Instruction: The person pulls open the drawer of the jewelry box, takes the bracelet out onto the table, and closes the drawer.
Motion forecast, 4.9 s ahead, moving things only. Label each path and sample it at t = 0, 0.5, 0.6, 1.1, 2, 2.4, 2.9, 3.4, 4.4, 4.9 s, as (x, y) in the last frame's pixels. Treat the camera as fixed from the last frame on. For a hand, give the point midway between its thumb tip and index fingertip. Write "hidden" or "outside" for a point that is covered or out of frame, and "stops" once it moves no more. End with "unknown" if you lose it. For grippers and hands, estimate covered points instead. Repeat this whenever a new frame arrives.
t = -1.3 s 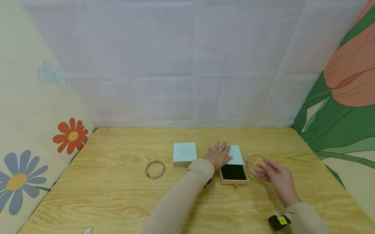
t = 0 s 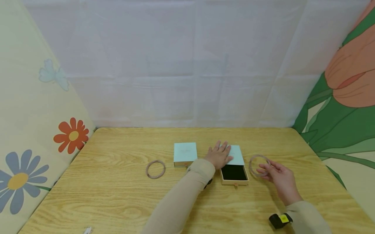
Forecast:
right hand: (270, 162) (271, 164) (272, 163) (273, 164) (273, 164) (273, 164) (273, 165) (271, 168) (276, 172) unknown

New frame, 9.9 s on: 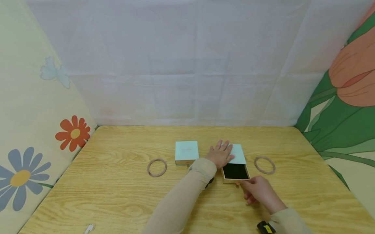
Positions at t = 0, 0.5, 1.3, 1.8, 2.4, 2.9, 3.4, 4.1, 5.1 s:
right hand: (244, 188) (242, 189) (239, 190) (239, 189) (238, 187) (238, 187) (238, 186) (237, 184) (237, 182)

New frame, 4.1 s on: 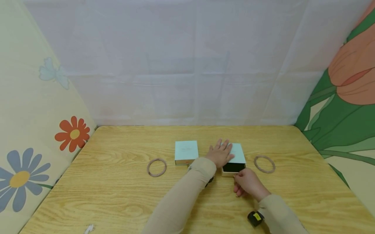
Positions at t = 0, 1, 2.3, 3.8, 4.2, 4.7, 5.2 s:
right hand: (237, 184) (237, 182) (237, 179) (236, 176) stops

